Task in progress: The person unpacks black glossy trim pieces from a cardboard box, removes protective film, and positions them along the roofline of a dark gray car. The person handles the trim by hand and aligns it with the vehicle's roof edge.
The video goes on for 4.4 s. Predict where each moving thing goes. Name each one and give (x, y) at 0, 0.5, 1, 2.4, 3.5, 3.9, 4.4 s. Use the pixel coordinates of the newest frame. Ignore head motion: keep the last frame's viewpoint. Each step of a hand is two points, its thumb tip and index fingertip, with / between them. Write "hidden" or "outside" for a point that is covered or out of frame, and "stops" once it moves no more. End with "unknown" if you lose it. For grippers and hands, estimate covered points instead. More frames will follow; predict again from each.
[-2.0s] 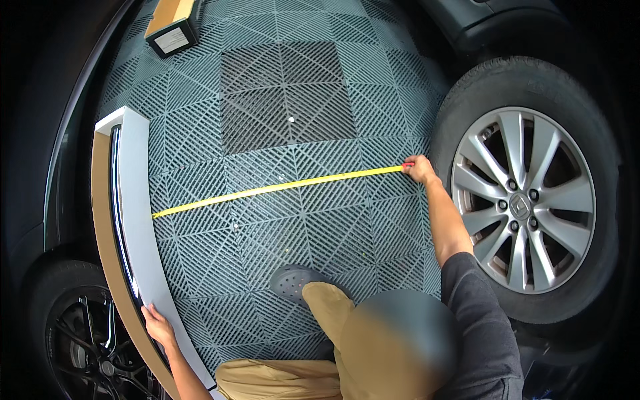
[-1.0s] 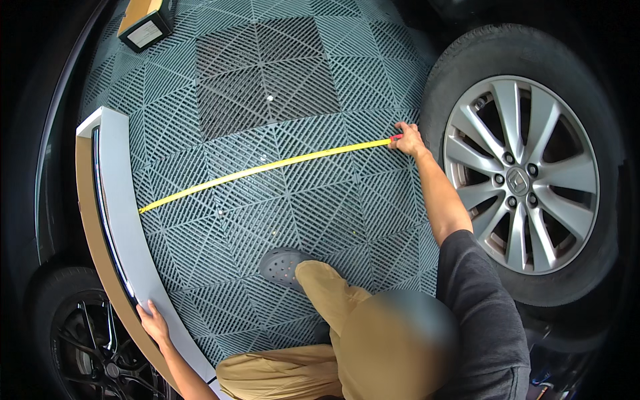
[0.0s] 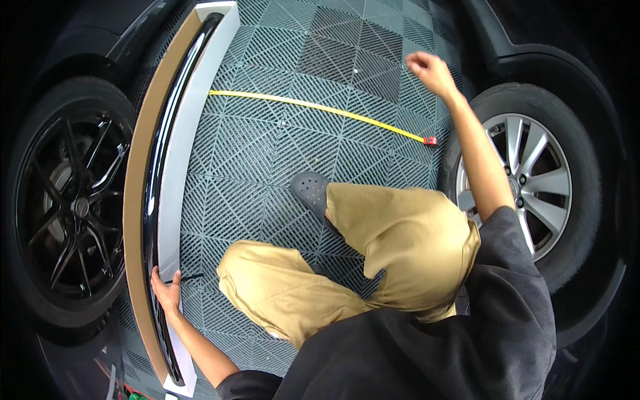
roll of glossy black film: (153, 190) (153, 190) (153, 190) (153, 190) (153, 190) (153, 190) (154, 262)
left hand: (175, 274)/(154, 266) (163, 320)/(158, 317) (173, 323)/(162, 321) (169, 308)/(152, 306) (187, 277)/(180, 272) (192, 277)/(185, 274) (157, 274)/(154, 271)
right hand: (409, 62)/(407, 58) (313, 163)/(299, 148) (275, 240)/(272, 227) (291, 207)/(287, 202) (186, 228)/(169, 225) (195, 238)/(179, 227) (168, 248)/(175, 224)

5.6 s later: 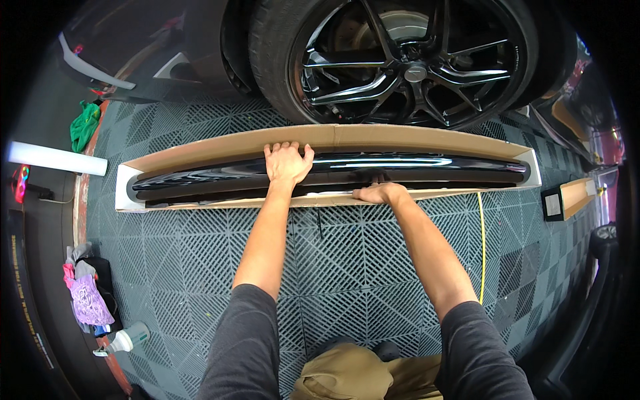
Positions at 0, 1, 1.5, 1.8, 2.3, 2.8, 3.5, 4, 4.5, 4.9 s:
left hand: (307, 147)/(294, 149) (299, 184)/(297, 143) (305, 182)/(300, 140) (313, 181)/(305, 142) (313, 175)/(310, 168) (302, 183)/(298, 176) (293, 197)/(299, 190) (292, 202)/(296, 193) (216, 193)/(207, 202) (209, 206)/(211, 212)
right hand: (354, 193)/(363, 189) (356, 182)/(348, 141) (353, 186)/(347, 141) (354, 178)/(355, 139) (352, 173)/(351, 168) (328, 177)/(329, 171) (340, 194)/(331, 186) (412, 190)/(400, 176) (437, 179)/(436, 185) (464, 182)/(469, 191)

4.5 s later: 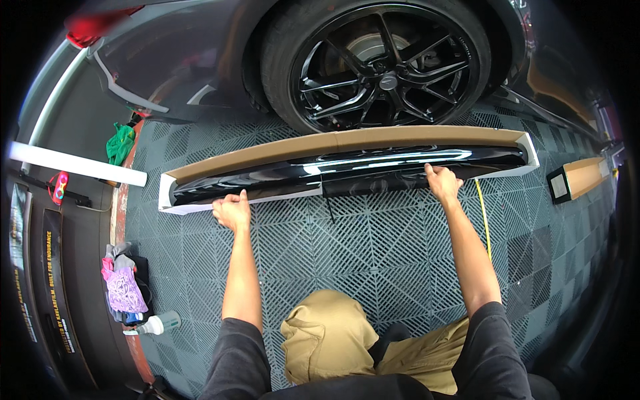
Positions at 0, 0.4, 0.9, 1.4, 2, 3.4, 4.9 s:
roll of glossy black film: (345, 170) (350, 169) (342, 182) (347, 202) (354, 203) (406, 245) (385, 284)
left hand: (246, 192)/(239, 200) (240, 204)/(242, 209) (232, 221)/(233, 225) (224, 264)/(226, 271) (223, 292)/(225, 297) (200, 391)/(204, 394) (263, 377)/(262, 378)
right hand: (429, 168)/(432, 175) (461, 171)/(468, 179) (474, 182)/(473, 189) (497, 209)/(497, 221) (506, 231)/(505, 244) (537, 349)/(529, 367) (448, 363)/(446, 364)

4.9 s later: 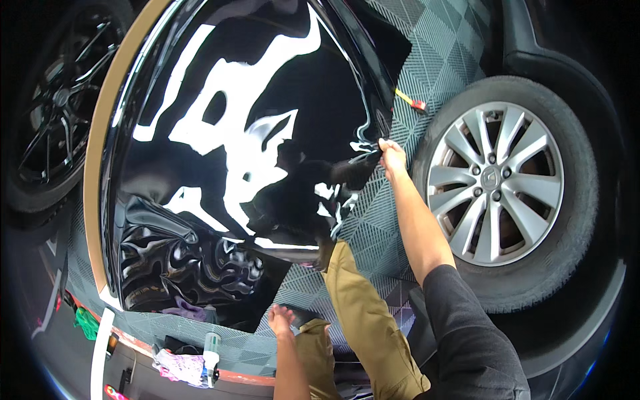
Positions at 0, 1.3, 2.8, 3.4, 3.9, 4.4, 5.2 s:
roll of glossy black film: (240, 150) (212, 154) (249, 129) (246, 157) (238, 143) (223, 147) (238, 142)
left hand: (273, 303)/(277, 304) (100, 205)/(97, 205) (256, 222)/(250, 217) (314, 247)/(313, 237) (278, 238)/(281, 239) (260, 235)/(258, 229) (294, 208)/(289, 197)
right hand: (378, 138)/(379, 140) (391, 136)/(396, 140) (389, 147)/(389, 147) (369, 147)/(375, 144) (359, 190)/(343, 165) (293, 163)/(266, 162) (336, 146)/(321, 142)

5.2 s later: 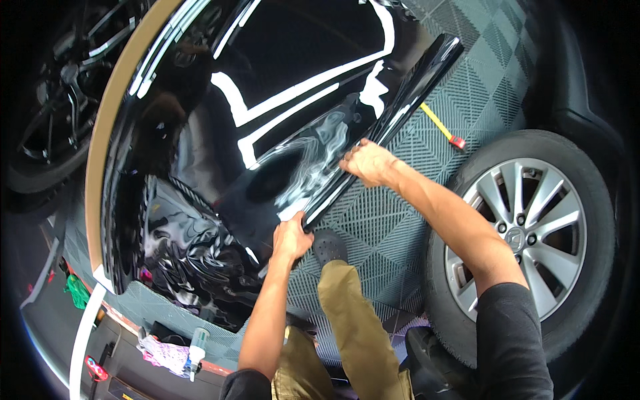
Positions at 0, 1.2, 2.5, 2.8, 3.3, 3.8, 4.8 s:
roll of glossy black film: (260, 150) (245, 64) (193, 99) (194, 105) (186, 111) (183, 88) (201, 46)
left hand: (309, 232)/(305, 219) (407, 262)/(390, 216) (392, 182)/(385, 133) (376, 156)/(376, 130) (350, 118)/(331, 77) (323, 118)/(299, 99) (322, 98)/(278, 70)
right hand: (365, 174)/(349, 166) (518, 133)/(457, 117) (518, 45)/(453, 23) (501, 40)/(430, 7) (468, 21)/(399, 1) outside (388, 16)/(337, 15)

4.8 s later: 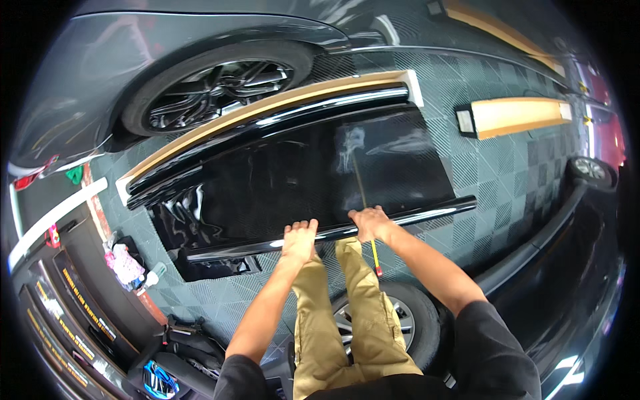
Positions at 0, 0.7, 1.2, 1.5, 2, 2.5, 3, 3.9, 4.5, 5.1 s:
roll of glossy black film: (295, 180) (282, 173) (290, 161) (299, 150) (305, 142) (302, 133) (299, 127) (322, 127) stops
left hand: (315, 248)/(311, 226) (323, 226)/(323, 209) (314, 204)/(315, 188) (311, 195)/(313, 178) (304, 181)/(303, 161) (293, 162)/(291, 143) (289, 152)/(288, 133) (292, 154)/(294, 145) (292, 156)/(292, 146) (291, 153)/(290, 140)
right hand: (359, 232)/(349, 212) (362, 223)/(348, 190) (354, 198)/(343, 178) (350, 188)/(336, 168) (335, 168)/(326, 154) (329, 153)/(319, 133) (355, 124)/(357, 107) (459, 129)/(450, 118) (450, 121)/(447, 116) (439, 113)/(441, 112)

